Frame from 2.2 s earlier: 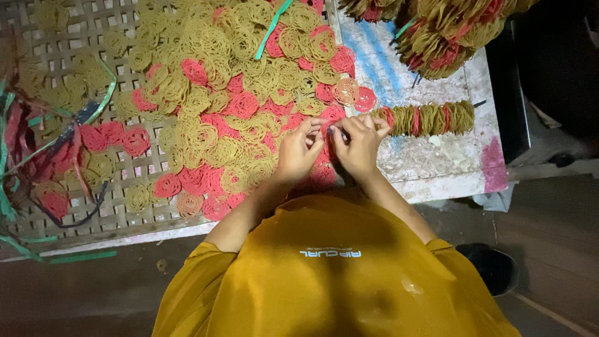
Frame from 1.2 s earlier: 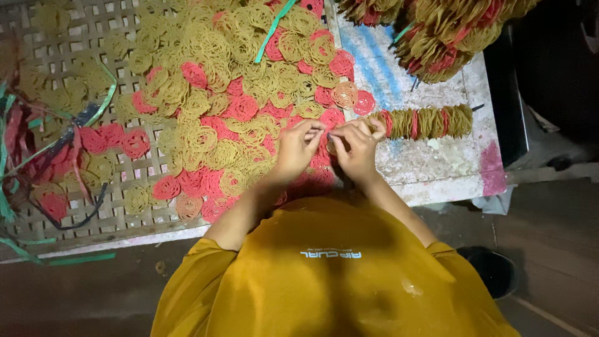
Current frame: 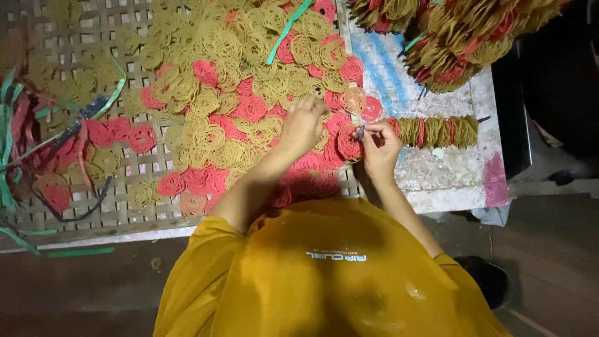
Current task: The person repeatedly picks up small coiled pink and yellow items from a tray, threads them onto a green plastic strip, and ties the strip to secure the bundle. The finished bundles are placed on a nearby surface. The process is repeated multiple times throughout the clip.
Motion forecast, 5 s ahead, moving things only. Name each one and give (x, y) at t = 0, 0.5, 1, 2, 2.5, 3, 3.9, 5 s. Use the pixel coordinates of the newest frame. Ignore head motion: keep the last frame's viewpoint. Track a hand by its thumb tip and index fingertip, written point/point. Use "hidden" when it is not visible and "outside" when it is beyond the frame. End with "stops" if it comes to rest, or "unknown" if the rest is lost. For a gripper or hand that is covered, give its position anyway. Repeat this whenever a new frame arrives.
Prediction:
strung bundle of yellow and pink coils: (426, 132) (422, 132) (424, 131) (431, 133) (421, 125) (412, 124) (384, 138) (277, 107)
pink coil: (349, 139) (338, 126) hidden hidden hidden hidden hidden hidden
pink coil: (332, 100) (327, 100) (336, 124) (344, 127) (335, 121) (322, 122) hidden hidden
left hand: (323, 113)/(330, 106) (321, 100)/(319, 94) (323, 130)/(328, 116) (336, 138)/(340, 123) (322, 125)/(326, 116) (316, 130)/(315, 125) (293, 145)/(301, 141) (159, 132)/(165, 123)
right hand: (363, 130)/(364, 129) (347, 129)/(347, 127) (339, 128)/(342, 129) (343, 136)/(347, 136) (333, 133)/(332, 128) (327, 131)/(335, 130) (465, 115)/(469, 112) (376, 60)/(378, 64)

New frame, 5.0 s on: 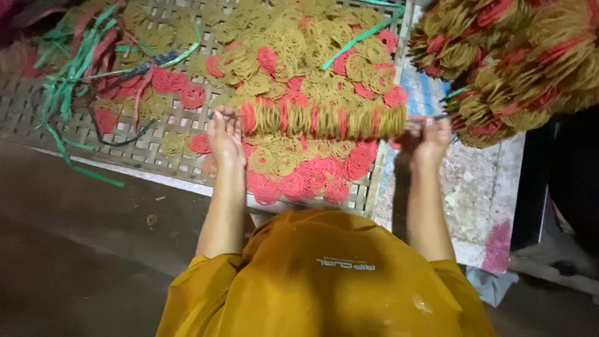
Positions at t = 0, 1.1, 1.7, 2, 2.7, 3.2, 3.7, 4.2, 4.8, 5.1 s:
strung bundle of yellow and pink coils: (323, 122) (344, 130) (342, 134) (344, 132) (340, 122) (336, 122) (343, 125) (339, 131) (344, 128) (345, 134)
left hand: (212, 107)/(220, 102) (350, 100)/(357, 108) (357, 111)/(362, 111) (348, 122)/(357, 119) (353, 97)/(359, 96) (321, 104)/(315, 97) (334, 99)/(340, 95) (320, 99)/(326, 97) (323, 103)/(329, 101) (354, 109)/(359, 107)
right hand: (430, 110)/(430, 114) (370, 95)/(370, 92) (364, 109)/(370, 105) (361, 104)/(366, 102) (361, 109)/(362, 106) (357, 127)/(358, 130) (367, 117)/(369, 118) (368, 130)/(371, 132) (374, 128)/(379, 128) (372, 106)/(374, 105)

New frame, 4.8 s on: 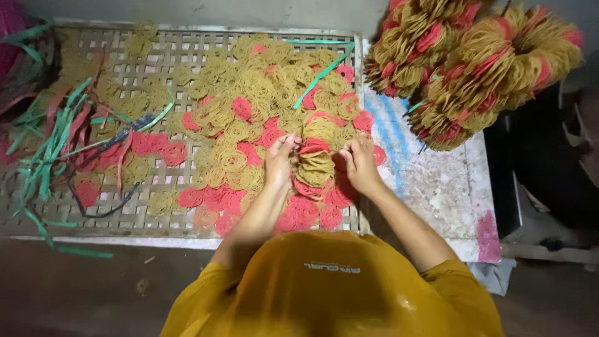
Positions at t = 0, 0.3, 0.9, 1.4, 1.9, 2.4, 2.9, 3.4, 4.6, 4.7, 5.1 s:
strung bundle of yellow and pink coils: (316, 154) (318, 160) (314, 156) (313, 161) (319, 156) (314, 161) (316, 160) (315, 155) (320, 138) (325, 139) (335, 150)
left hand: (292, 135)/(297, 132) (321, 136)/(325, 134) (325, 137)/(328, 133) (325, 139)/(329, 136) (323, 134)/(327, 129) (319, 137)/(324, 137) (321, 134)/(323, 130) (300, 129)/(295, 132) (283, 128)/(315, 126) (292, 127)/(324, 126) (313, 135)/(338, 140)
right hand: (343, 149)/(348, 148) (336, 131)/(338, 129) (340, 136)/(332, 127) (338, 143)/(337, 134) (332, 134)/(335, 133) (331, 133)/(330, 130) (320, 141)/(330, 138) (336, 144)/(338, 143) (359, 149)/(374, 128) (358, 158)/(363, 146) (335, 185)/(343, 163)

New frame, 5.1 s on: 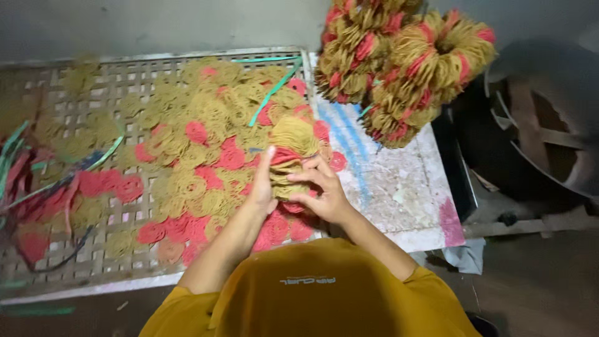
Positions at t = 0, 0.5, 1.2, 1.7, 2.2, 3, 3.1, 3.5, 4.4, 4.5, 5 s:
strung bundle of yellow and pink coils: (292, 159) (348, 156) (457, 30) (463, 28) (463, 28) hidden hidden hidden hidden hidden hidden
green plastic strip: (273, 91) (273, 91) (273, 91) (273, 91) (273, 91) (233, 75) (185, 81) (157, 189) (277, 163) (271, 167) (266, 194)
left hand: (270, 148)/(296, 150) (309, 134)/(309, 133) (273, 153)/(280, 148) (305, 162)/(307, 152) (245, 206)/(246, 198) (179, 217)/(178, 211) (155, 212)/(158, 203) (165, 180)/(176, 169) (266, 212)/(266, 192) (263, 202)/(265, 183) (270, 191)/(269, 182)
right hand: (297, 194)/(301, 171) (404, 146)/(362, 138) (424, 45)/(447, 4) unknown

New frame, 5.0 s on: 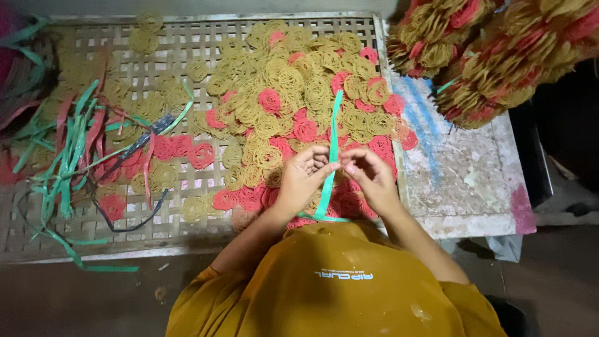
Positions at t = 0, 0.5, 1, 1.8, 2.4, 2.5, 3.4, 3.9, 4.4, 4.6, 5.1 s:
green plastic strip: (331, 168) (330, 185) (334, 214) (339, 229) (336, 222) (339, 220) (327, 173) (392, 131) (425, 122) (342, 134) (345, 168)
left hand: (335, 165)/(334, 156) (327, 166)/(328, 163) (332, 197)/(330, 197) (335, 211)/(333, 206) (335, 209)/(333, 203) (333, 207)/(331, 201) (325, 166)/(323, 164) outside (155, 61)/(162, 47) (334, 143)/(334, 121) (303, 150)/(304, 147)
right hand: (347, 170)/(344, 163) (338, 173)/(334, 167) (346, 198)/(344, 192) (349, 219)/(348, 213) (348, 216)/(348, 211) (349, 213)/(348, 209) (331, 165)/(334, 161) (483, 120)/(487, 115) (431, 106)/(434, 103) (349, 134)/(348, 137) (334, 162)/(333, 163)

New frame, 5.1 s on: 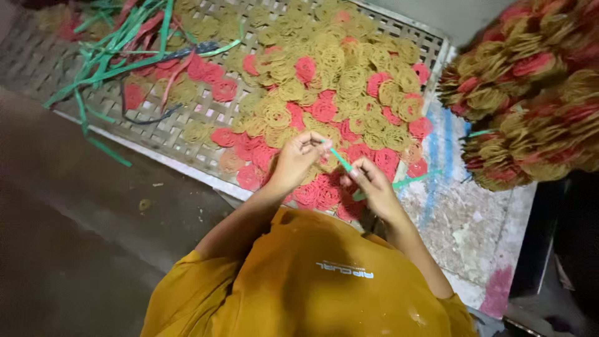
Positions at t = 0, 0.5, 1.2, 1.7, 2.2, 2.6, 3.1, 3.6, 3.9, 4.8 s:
green plastic strip: (360, 183) (397, 196) (392, 195) (407, 198) (413, 201) (434, 241) (451, 268) (458, 232) (464, 228) (452, 226)
yellow coil: hidden hidden (323, 146) (350, 166) (367, 188) (465, 226) (409, 225) hidden hidden hidden
yellow coil: hidden hidden hidden hidden hidden hidden hidden (399, 153) (399, 158) (380, 186)
left hand: (330, 147)/(332, 145) (351, 179)/(351, 182) (312, 147)/(312, 135) (344, 178)/(350, 161) (357, 188)/(361, 188) (445, 217)/(449, 214) (389, 207)/(391, 207) (393, 181)/(397, 177) (391, 171)/(406, 152) (372, 191)/(380, 184)
right hand: (353, 172)/(352, 172) (355, 182)/(358, 181) (349, 162)/(351, 160) (356, 172)/(360, 173) (371, 197)/(368, 196) (475, 236)/(465, 233) (428, 226)/(428, 219) (396, 204)/(397, 198) (409, 211)/(400, 201) (383, 195)/(384, 198)

